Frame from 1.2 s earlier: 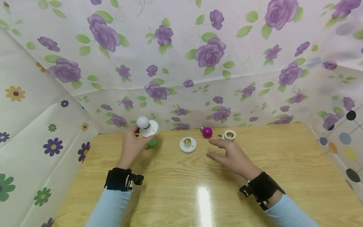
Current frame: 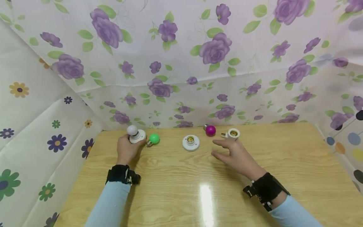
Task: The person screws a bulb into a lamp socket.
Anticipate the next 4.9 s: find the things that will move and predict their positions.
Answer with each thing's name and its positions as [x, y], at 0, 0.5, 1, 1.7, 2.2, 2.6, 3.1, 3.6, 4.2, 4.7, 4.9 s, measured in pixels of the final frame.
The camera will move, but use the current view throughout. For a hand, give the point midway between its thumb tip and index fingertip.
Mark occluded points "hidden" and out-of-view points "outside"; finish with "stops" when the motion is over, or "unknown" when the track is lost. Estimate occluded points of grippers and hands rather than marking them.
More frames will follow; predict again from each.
white plug-in lamp socket: [233, 134] [233, 134] [233, 134] [233, 134] [233, 134] [232, 134] [232, 135] [232, 135] [227, 137] [219, 143] [218, 144]
left hand: [139, 137] [136, 139] [132, 139] [155, 127] [178, 139] [181, 146] [181, 149] [173, 141] [160, 136] [158, 137] [157, 138]
right hand: [209, 147] [209, 147] [213, 142] [229, 128] [231, 131] [229, 133] [228, 135] [228, 136] [222, 138] [215, 144] [213, 145]

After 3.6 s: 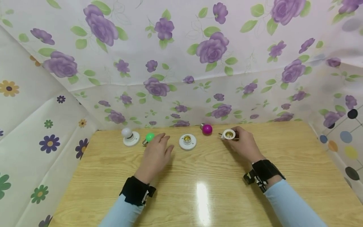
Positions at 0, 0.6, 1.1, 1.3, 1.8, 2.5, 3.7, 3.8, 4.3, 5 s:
green bulb: [150, 137] [150, 137] [154, 139] [154, 139] [154, 140] [161, 135] [202, 142] [204, 143] stops
white plug-in lamp socket: [229, 134] [224, 137] [216, 142] [215, 143] [212, 146] [209, 148] stops
left hand: [169, 141] [156, 136] [154, 137] [154, 138] [153, 139] [163, 133] [203, 141] [204, 142] stops
right hand: [225, 136] [219, 137] [212, 143] [210, 145] [206, 147] [203, 149] [200, 148] stops

